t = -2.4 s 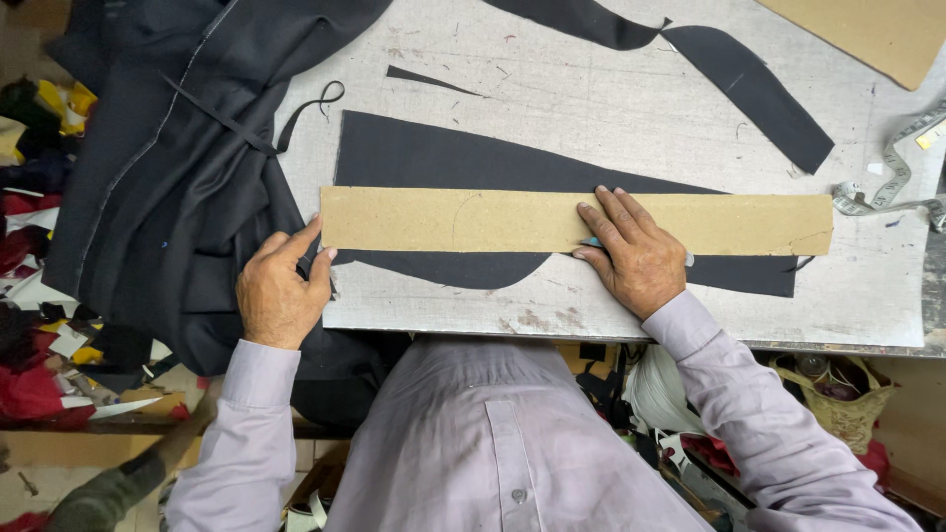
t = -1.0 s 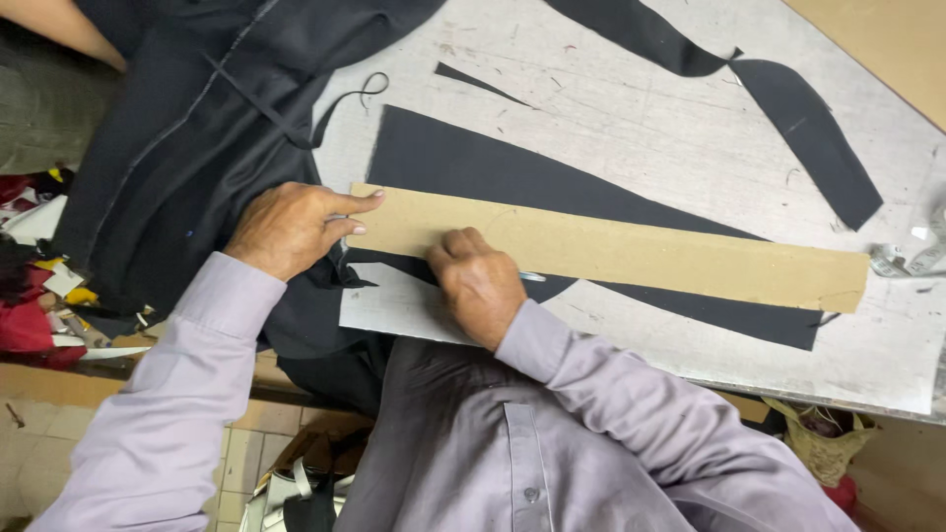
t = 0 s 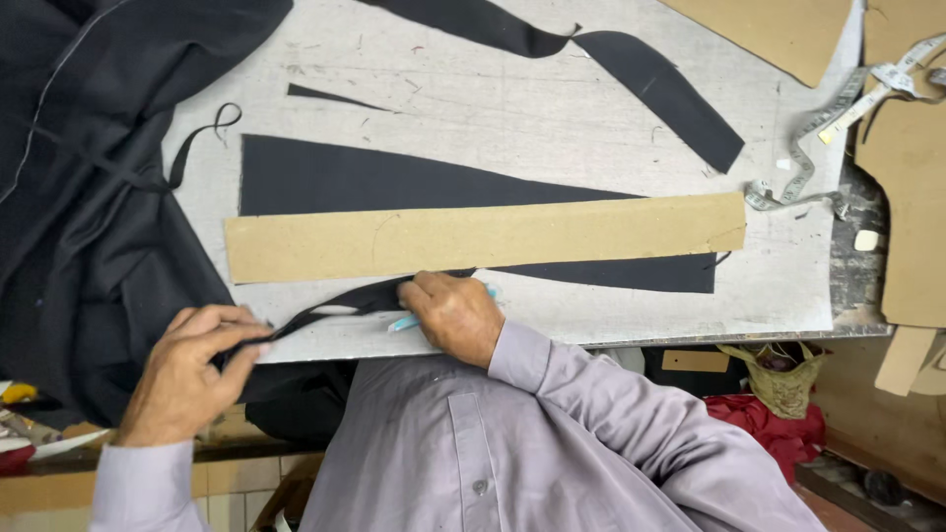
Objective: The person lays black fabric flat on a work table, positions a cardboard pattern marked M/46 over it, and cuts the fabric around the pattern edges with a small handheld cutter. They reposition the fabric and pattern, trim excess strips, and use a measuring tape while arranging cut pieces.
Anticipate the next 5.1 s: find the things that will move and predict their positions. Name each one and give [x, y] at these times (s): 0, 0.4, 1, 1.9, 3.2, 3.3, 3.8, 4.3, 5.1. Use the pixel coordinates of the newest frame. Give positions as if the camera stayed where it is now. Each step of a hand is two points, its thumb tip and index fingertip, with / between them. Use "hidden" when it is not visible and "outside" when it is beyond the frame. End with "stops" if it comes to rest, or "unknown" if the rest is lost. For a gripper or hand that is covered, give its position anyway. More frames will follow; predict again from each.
long cardboard strip template: [491, 238] [485, 238] [503, 238] [585, 185] [633, 61] [633, 61] [633, 61] [603, 45] [590, 182]
long black fabric panel: [466, 192] [466, 192] [466, 192] [466, 192] [509, 223] [501, 223] [488, 195] [487, 192] [493, 160]
small blue cutter: [405, 322] [683, 230] [712, 251] [886, 228] [744, 239] [743, 244] [748, 216] [763, 132] [729, 198]
curved black fabric offcut: [362, 300] [421, 290] [421, 290] [421, 290] hidden hidden hidden hidden hidden
left hand: [263, 347]/[267, 316] [414, 290]/[407, 235] [449, 272]/[446, 228] [448, 269]/[426, 219] [305, 237]/[238, 208] [305, 229]/[251, 212] [276, 181]/[242, 176] [286, 182]/[231, 160] [371, 255]/[340, 185]
right hand: [407, 318]/[402, 299] [631, 243]/[652, 196] [668, 273]/[694, 211] [842, 208]/[835, 216] [697, 246]/[745, 224] [701, 243]/[744, 222] [718, 209]/[734, 202] [723, 157]/[743, 95] [711, 230]/[699, 190]

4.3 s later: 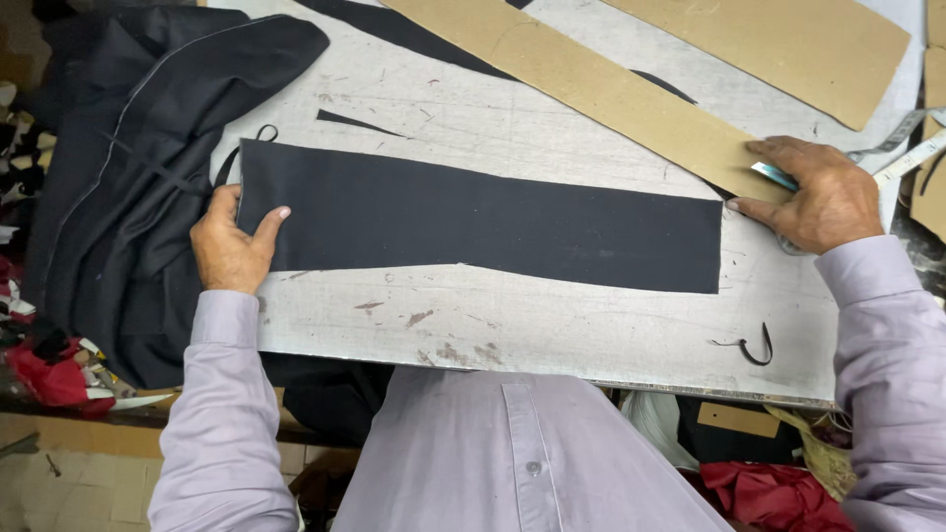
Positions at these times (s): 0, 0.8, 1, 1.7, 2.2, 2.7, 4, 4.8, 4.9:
long cardboard strip template: [591, 84] [577, 216] [567, 218] [569, 239] [575, 238] [561, 241] [542, 237] [569, 234] [567, 234]
long black fabric panel: [476, 219] [480, 189] stops
small blue cutter: [773, 176] [736, 244] [726, 252] [732, 264] [864, 259] [794, 277] [613, 277] [803, 269] [799, 276]
left hand: [292, 198]/[247, 176] [364, 269]/[341, 203] [381, 267]/[361, 201] [416, 269]/[386, 206] [418, 272]/[384, 213] [418, 272]/[384, 212] [462, 247]/[469, 230] [465, 264]/[463, 209] [463, 258]/[460, 204]
right hand: [728, 200]/[751, 137] [716, 276]/[703, 232] [705, 278]/[689, 238] [702, 291]/[699, 242] [806, 287]/[848, 211] [730, 286]/[782, 232] [558, 277]/[534, 261] [754, 287]/[781, 222] [755, 288]/[783, 226]

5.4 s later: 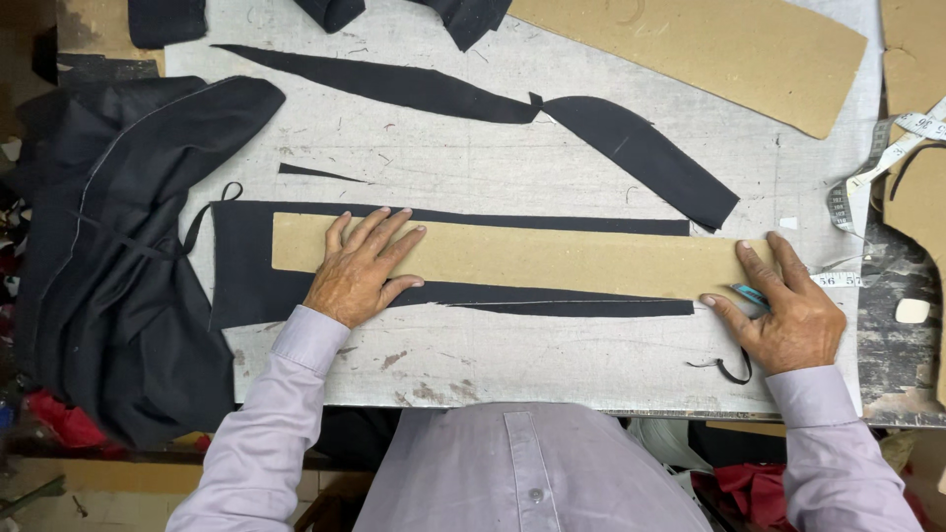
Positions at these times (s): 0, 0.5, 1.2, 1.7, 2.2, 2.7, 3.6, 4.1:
long cardboard strip template: [532, 259] [527, 246] [523, 242] [517, 237] [526, 248] [511, 262] outside outside
long black fabric panel: [451, 294] [451, 294] [451, 294] [451, 294] [451, 294] [424, 282] [259, 255] [436, 256]
small blue cutter: [751, 294] [751, 287] [669, 254] [611, 232] [644, 261] [680, 294] [750, 304] [576, 338]
left hand: [423, 284]/[423, 231] [423, 273]/[423, 222] [464, 276]/[458, 242] [464, 274]/[456, 243] [394, 278]/[371, 237] [278, 284]/[218, 271] [117, 242]/[43, 246] [354, 243]/[298, 219]
right hand: [702, 302]/[743, 249] [704, 295]/[749, 241] [596, 235]/[576, 223] [561, 229]/[536, 209] [758, 262]/[755, 239] [683, 296]/[703, 282] [720, 291]/[740, 276] [564, 326]/[576, 316]

